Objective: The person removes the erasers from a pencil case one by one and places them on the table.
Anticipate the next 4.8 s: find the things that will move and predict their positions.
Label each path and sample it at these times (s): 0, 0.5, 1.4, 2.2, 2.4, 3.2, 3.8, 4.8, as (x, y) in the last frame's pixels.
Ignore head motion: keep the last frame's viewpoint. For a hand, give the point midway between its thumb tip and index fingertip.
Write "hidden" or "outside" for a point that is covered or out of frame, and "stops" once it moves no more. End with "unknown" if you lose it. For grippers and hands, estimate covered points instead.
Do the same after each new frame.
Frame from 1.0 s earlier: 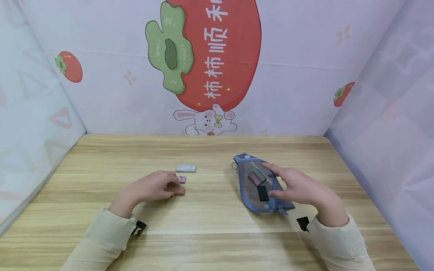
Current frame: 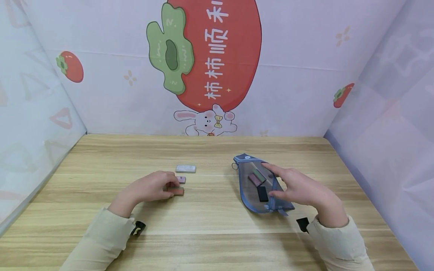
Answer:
left hand: (174, 195) (176, 194) (182, 190) (189, 186) (192, 185) (202, 185) (209, 186) (228, 187)

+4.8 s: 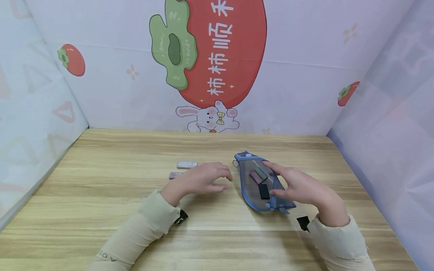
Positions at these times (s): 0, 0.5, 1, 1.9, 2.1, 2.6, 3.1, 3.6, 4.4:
blue mesh pencil case: (261, 183) (262, 183) (262, 182) (263, 183) (265, 182) stops
left hand: (230, 185) (240, 184) (246, 187) (258, 191) (261, 192) (265, 193) stops

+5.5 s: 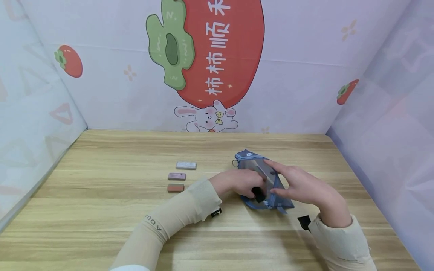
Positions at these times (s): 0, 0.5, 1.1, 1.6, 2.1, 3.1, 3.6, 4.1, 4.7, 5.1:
black eraser: (258, 194) (258, 197) (257, 199) (257, 200) (254, 200) (243, 199) (238, 198) (232, 197) (226, 196) (220, 194)
left hand: (261, 197) (261, 201) (259, 203) (259, 203) (256, 205) (247, 204) (241, 202) (236, 200) (229, 200) (223, 198)

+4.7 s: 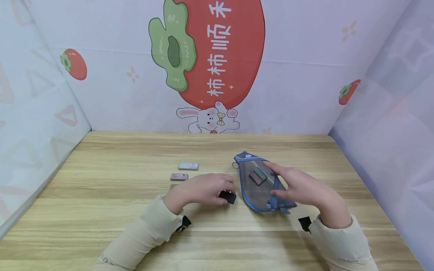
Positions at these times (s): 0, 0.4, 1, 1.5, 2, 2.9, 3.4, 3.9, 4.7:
black eraser: (228, 196) (222, 195) (212, 191) (202, 193) (194, 193) (188, 197) (188, 201) stops
left hand: (231, 200) (225, 198) (215, 195) (204, 197) (196, 198) (190, 202) (189, 206) (189, 207) (191, 204)

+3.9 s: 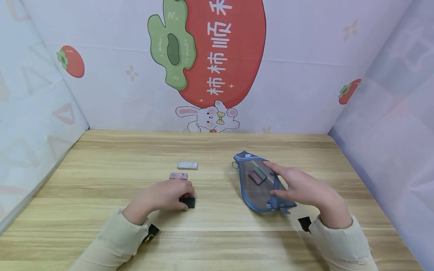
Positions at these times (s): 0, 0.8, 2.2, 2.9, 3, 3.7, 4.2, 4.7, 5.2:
left hand: (189, 207) (191, 204) (212, 189) (226, 188) (228, 189) (246, 187) (258, 187) (263, 190) (264, 189)

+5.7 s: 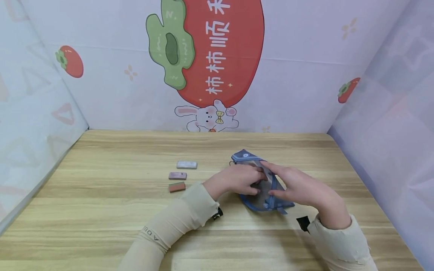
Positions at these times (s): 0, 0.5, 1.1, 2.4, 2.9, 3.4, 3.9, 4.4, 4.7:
dark purple eraser: hidden hidden hidden (260, 184) (260, 187) (260, 193) (259, 195) stops
left hand: (263, 187) (262, 186) (260, 185) (260, 186) (259, 189) (258, 191) stops

